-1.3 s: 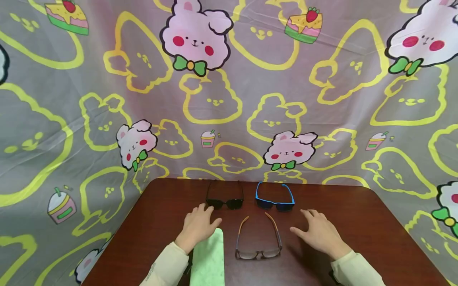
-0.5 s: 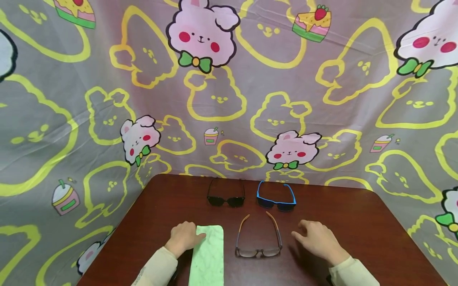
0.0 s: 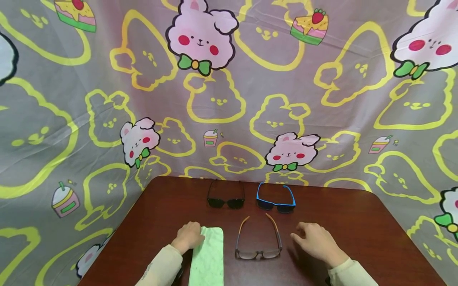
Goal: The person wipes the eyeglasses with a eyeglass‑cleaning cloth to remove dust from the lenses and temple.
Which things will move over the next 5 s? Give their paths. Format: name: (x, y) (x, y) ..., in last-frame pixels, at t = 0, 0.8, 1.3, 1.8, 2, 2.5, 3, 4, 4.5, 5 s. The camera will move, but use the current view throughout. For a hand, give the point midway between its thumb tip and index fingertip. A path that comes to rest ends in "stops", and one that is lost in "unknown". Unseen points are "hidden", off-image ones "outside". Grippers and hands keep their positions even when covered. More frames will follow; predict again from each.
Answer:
light green cleaning cloth: (208, 257) (208, 255) (210, 251) (210, 242) (210, 235) (208, 234) (208, 233) (211, 230) (219, 227) (224, 229)
clear eyeglasses with orange temples: (258, 252) (258, 252) (258, 252) (258, 251) (258, 251) (257, 251) (255, 250) (255, 236) (260, 225) (261, 223)
left hand: (200, 238) (206, 235) (213, 227) (212, 220) (211, 217) (209, 215) (210, 216) (211, 212) (218, 210) (225, 213)
right hand: (294, 235) (286, 239) (282, 245) (281, 248) (278, 251) (277, 253) (275, 251) (278, 236) (283, 228) (283, 225)

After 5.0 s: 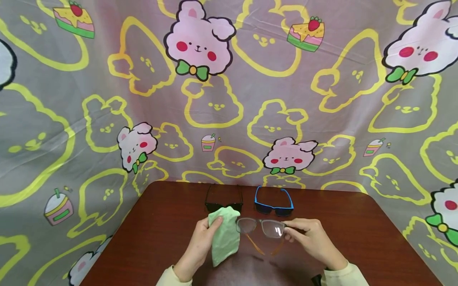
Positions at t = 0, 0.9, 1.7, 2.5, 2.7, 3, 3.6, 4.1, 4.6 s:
light green cleaning cloth: (224, 234) (226, 233) (228, 230) (240, 223) (240, 223) (243, 223) stops
left hand: (224, 219) (228, 219) (231, 218) (239, 224) (241, 224) (246, 225) (248, 225) (251, 225) (254, 225)

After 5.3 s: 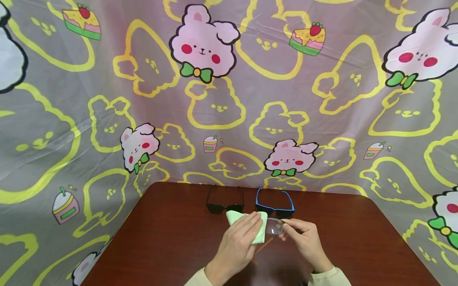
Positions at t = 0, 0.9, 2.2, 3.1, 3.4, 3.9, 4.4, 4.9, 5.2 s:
light green cleaning cloth: (250, 226) (251, 228) (248, 233) (248, 234) (247, 235) (247, 234) (248, 231) (234, 238) (230, 240)
clear eyeglasses with orange temples: (268, 226) (274, 227) (277, 230) (278, 229) (279, 230) (278, 230) (266, 228) stops
left hand: (258, 228) (266, 232) (268, 237) (269, 239) (269, 239) (265, 241) (254, 235) (245, 225) (241, 221)

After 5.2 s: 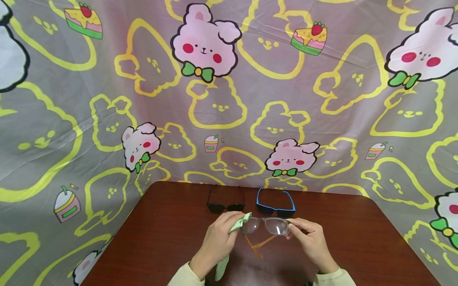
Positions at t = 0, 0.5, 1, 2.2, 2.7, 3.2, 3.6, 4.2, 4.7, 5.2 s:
light green cleaning cloth: (230, 239) (229, 241) (234, 243) (235, 237) (236, 226) (242, 220) (244, 223) (242, 222) (240, 222) (229, 235)
left hand: (242, 221) (239, 219) (238, 219) (239, 219) (240, 221) (241, 226) (241, 229) (239, 227) (239, 226) (233, 217)

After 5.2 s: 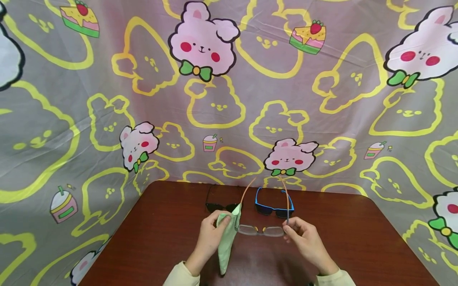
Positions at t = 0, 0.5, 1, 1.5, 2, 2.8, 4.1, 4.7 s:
light green cleaning cloth: (227, 235) (230, 239) (232, 241) (233, 244) (233, 248) (235, 246) (234, 238) (235, 234)
clear eyeglasses with orange temples: (260, 226) (259, 229) (261, 230) (261, 230) (262, 231) (259, 235) stops
left hand: (231, 217) (231, 217) (227, 220) (236, 228) (239, 232) (236, 233) (232, 220) (230, 216)
right hand: (284, 228) (282, 229) (283, 229) (283, 228) (283, 228) (281, 233) (278, 237) (279, 237)

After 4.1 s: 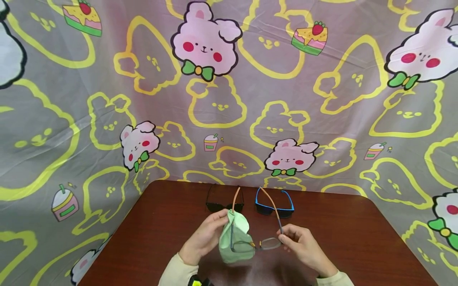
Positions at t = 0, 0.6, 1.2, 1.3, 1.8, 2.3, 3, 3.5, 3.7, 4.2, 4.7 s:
light green cleaning cloth: (235, 238) (236, 233) (233, 230) (234, 229) (233, 226) (230, 221) (224, 214) (220, 217) (220, 226) (229, 232) (233, 229)
clear eyeglasses with orange temples: (257, 239) (257, 236) (258, 241) (258, 241) (258, 243) (258, 245) (260, 243) (264, 225) (265, 222) (264, 218) (261, 220)
left hand: (233, 219) (232, 215) (228, 207) (228, 206) (225, 203) (224, 201) (216, 199) (221, 202) (222, 202) (237, 213) (239, 214)
right hand: (278, 237) (280, 237) (280, 238) (280, 238) (280, 240) (280, 242) (281, 240) (288, 228) (288, 226) (285, 225) (282, 227)

